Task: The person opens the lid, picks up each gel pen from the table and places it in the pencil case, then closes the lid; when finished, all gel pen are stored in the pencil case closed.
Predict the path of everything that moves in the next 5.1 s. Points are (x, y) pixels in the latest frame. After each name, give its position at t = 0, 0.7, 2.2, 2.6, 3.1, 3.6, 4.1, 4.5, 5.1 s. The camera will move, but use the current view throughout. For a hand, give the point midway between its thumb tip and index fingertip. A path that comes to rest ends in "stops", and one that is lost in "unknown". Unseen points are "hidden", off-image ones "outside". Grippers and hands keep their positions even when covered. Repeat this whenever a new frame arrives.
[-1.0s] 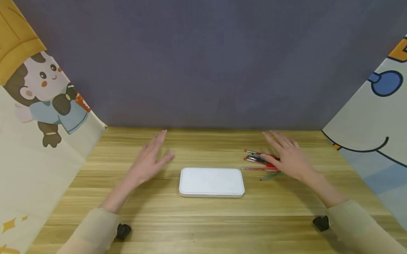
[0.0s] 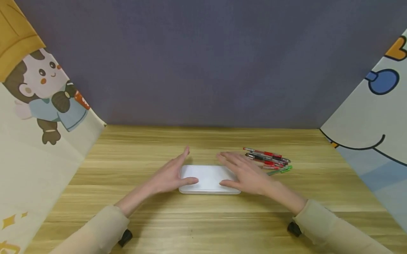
white plastic pencil case: (209, 179) (209, 179) (208, 179) (208, 179) (209, 178) (210, 170) stops
left hand: (194, 163) (194, 175) (193, 177) (190, 179) (188, 176) (190, 181) stops
right hand: (220, 170) (215, 182) (216, 183) (216, 182) (216, 171) (221, 147) (224, 143) (224, 142) (252, 140)

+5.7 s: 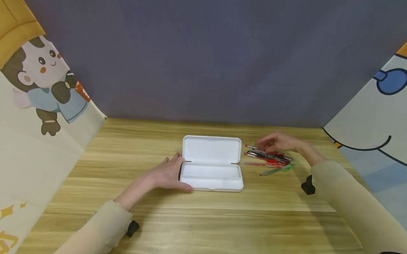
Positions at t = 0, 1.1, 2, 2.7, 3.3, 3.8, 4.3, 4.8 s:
red-capped gel pen: (265, 150) (264, 150) (264, 139) (227, 143) (214, 162) (214, 166) stops
right hand: (264, 149) (263, 151) (262, 138) (227, 146) (213, 164) (210, 168) (214, 167) (233, 152)

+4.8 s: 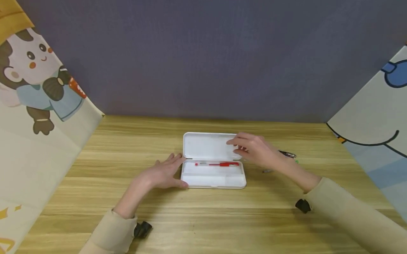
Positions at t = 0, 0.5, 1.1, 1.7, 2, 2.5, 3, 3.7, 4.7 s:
black-capped gel pen: (275, 151) (275, 151) (275, 151) (274, 151) (276, 150) (274, 144) (264, 143) (233, 149) (213, 165)
right hand: (235, 149) (268, 140) (276, 151) (276, 154) (277, 151) (274, 145) (263, 145) (234, 152) (213, 166)

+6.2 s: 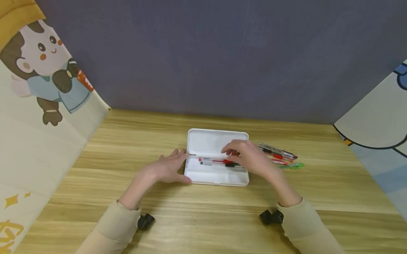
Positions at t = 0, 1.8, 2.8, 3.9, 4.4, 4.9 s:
slim clear purple gel pen: (277, 150) (277, 150) (278, 150) (268, 141) (237, 148) (222, 158)
right hand: (227, 157) (276, 149) (274, 150) (264, 141) (235, 149) (217, 159)

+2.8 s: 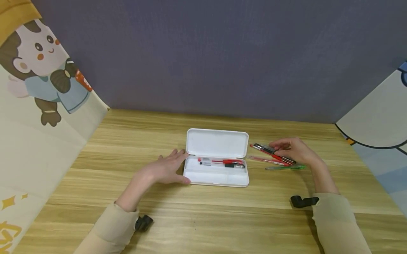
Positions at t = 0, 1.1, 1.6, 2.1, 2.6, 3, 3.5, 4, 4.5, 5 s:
slim clear purple gel pen: (279, 150) (268, 141) (237, 149) (222, 159) (221, 164) (221, 167) stops
right hand: (275, 150) (264, 141) (235, 149) (217, 160) (214, 164) (215, 166) (234, 150) (271, 137) (275, 143) (274, 146)

